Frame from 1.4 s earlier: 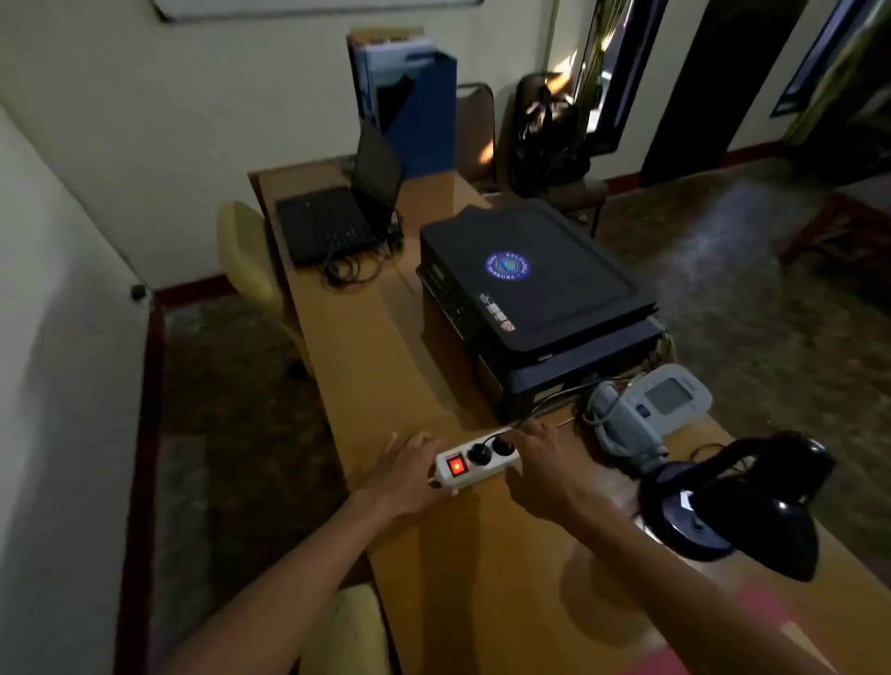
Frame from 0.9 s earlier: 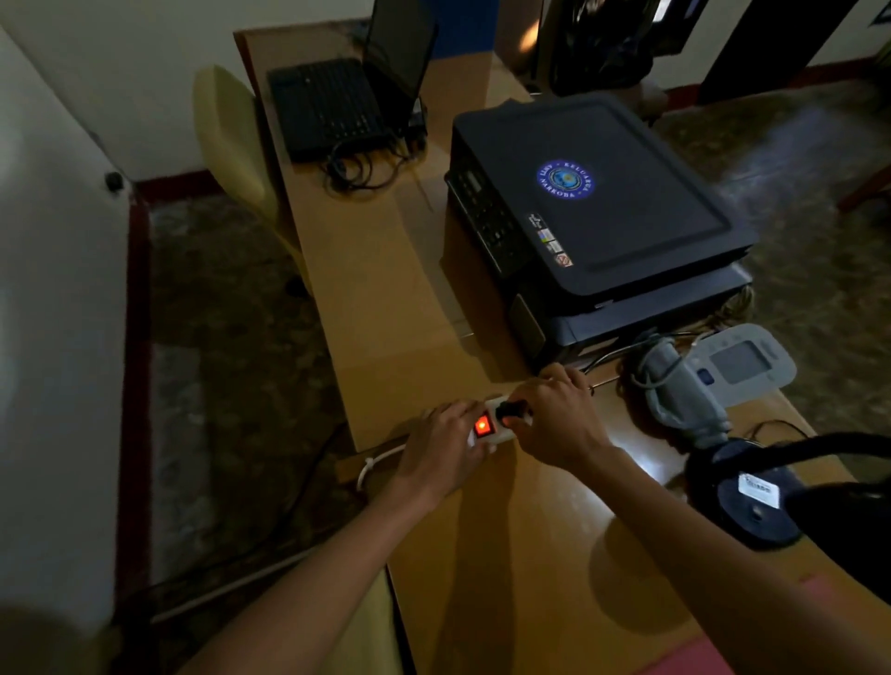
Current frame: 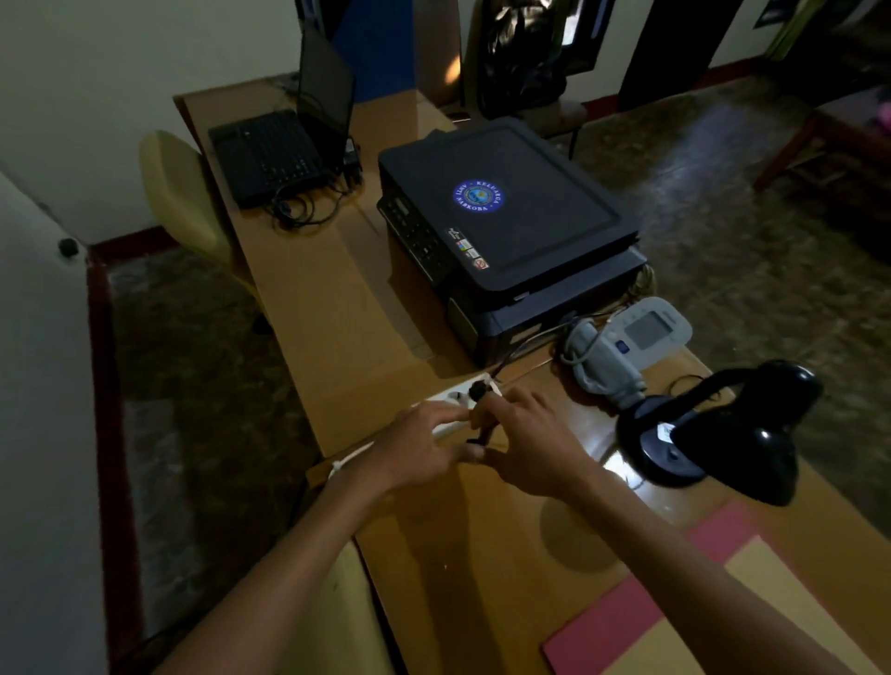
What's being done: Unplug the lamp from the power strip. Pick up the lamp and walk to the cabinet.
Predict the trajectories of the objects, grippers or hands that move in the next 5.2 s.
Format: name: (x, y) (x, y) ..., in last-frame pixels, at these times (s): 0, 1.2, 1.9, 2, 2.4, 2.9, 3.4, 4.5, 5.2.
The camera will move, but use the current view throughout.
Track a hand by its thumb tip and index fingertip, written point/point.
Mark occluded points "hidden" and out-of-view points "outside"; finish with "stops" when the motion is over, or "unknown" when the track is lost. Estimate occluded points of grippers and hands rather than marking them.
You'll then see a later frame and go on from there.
black desk lamp: (717, 431) (693, 425) (694, 420) (677, 417) (693, 442) (670, 580) outside hidden hidden
black lamp plug with cord: (483, 433) (547, 533) (521, 530) (524, 529) (528, 566) outside outside hidden hidden
left hand: (484, 446)/(481, 407) (560, 509)/(558, 493) (529, 506)/(533, 489) (531, 505)/(535, 486) (534, 534)/(536, 517) outside/(354, 659) outside unknown
right hand: (466, 451)/(471, 421) (666, 494)/(707, 428) (663, 476)/(695, 410) (653, 478)/(689, 413) (652, 532)/(706, 458) outside/(674, 562) outside unknown

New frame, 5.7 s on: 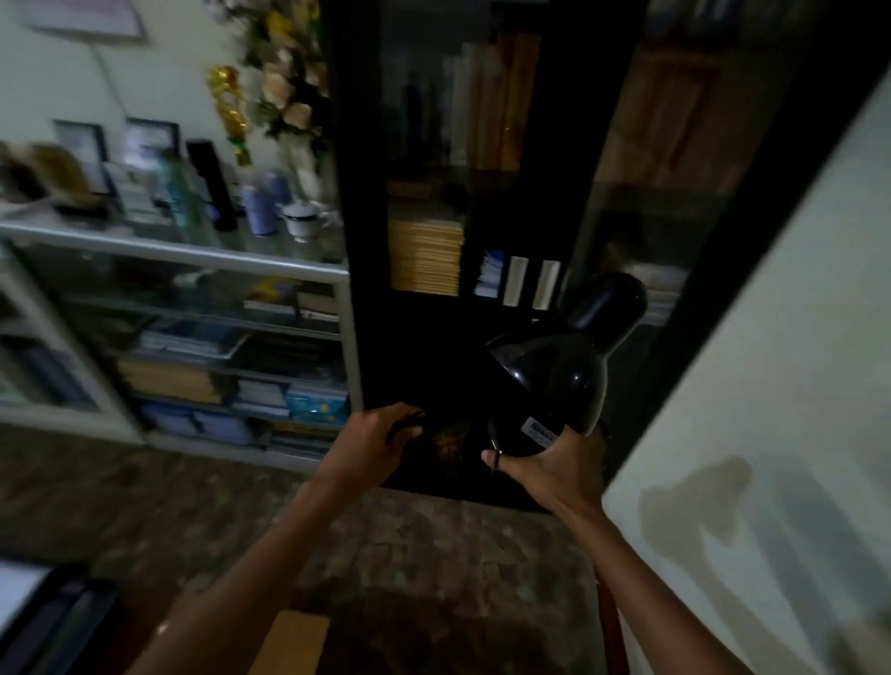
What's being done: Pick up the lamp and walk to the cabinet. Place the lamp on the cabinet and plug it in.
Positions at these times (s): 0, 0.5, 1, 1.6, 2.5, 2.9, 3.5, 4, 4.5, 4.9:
black desk lamp: (554, 373) (376, 284) (236, 245) (97, 214) outside outside outside outside (3, 160) outside
black lamp plug with cord: (401, 433) (290, 382) (185, 339) (50, 305) outside outside outside outside outside outside
left hand: (413, 433)/(420, 412) (294, 371)/(297, 356) (181, 329)/(186, 318) (44, 297)/(44, 287) outside outside outside outside outside outside
right hand: (486, 454)/(552, 403) (352, 367)/(402, 320) (238, 325)/(269, 284) (109, 282)/(133, 248) outside outside outside/(26, 192) outside/(44, 195) (14, 202)/(65, 193) (38, 186)/(57, 186)

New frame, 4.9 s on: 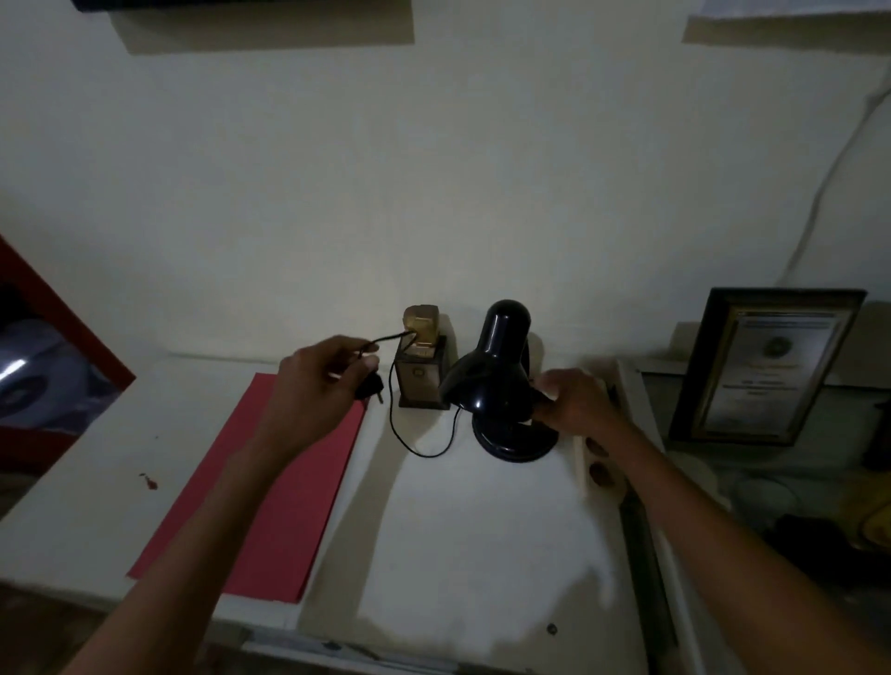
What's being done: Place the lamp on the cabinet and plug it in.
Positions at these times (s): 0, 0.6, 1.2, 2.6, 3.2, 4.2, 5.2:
black lamp plug with cord: (368, 385) (520, 227) (650, 287) (613, 420) (597, 440) (599, 441) (605, 444)
left hand: (371, 359)/(376, 351) (523, 196)/(520, 193) (655, 271)/(645, 264) (562, 436)/(570, 403) (594, 448)/(589, 428) (595, 429)/(586, 434) (617, 440)/(599, 447)
right hand: (525, 410)/(534, 391) (536, 195)/(534, 180) (635, 289)/(647, 264) (605, 432)/(601, 416) (598, 435)/(605, 406) (601, 499)/(596, 479) (616, 510)/(602, 498)

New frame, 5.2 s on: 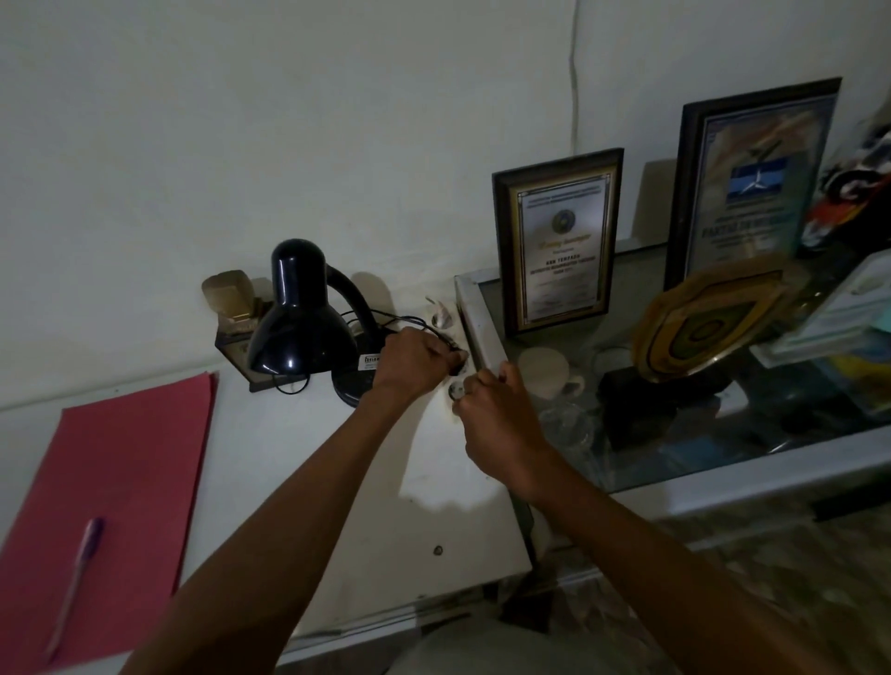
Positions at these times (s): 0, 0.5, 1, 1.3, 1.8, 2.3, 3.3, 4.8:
left hand: (464, 354)/(452, 366) (464, 359)/(454, 365) (422, 366)/(424, 360) (320, 381)/(294, 354) (296, 390)/(295, 369) (319, 380)/(318, 375) (377, 395)/(334, 369) (358, 415)/(324, 383)
right hand: (473, 420)/(462, 413) (469, 419)/(461, 411) (458, 390)/(446, 386) (410, 334)/(400, 310) (407, 333)/(394, 334) (411, 329)/(415, 330) (401, 405)/(374, 359) (386, 415)/(358, 379)

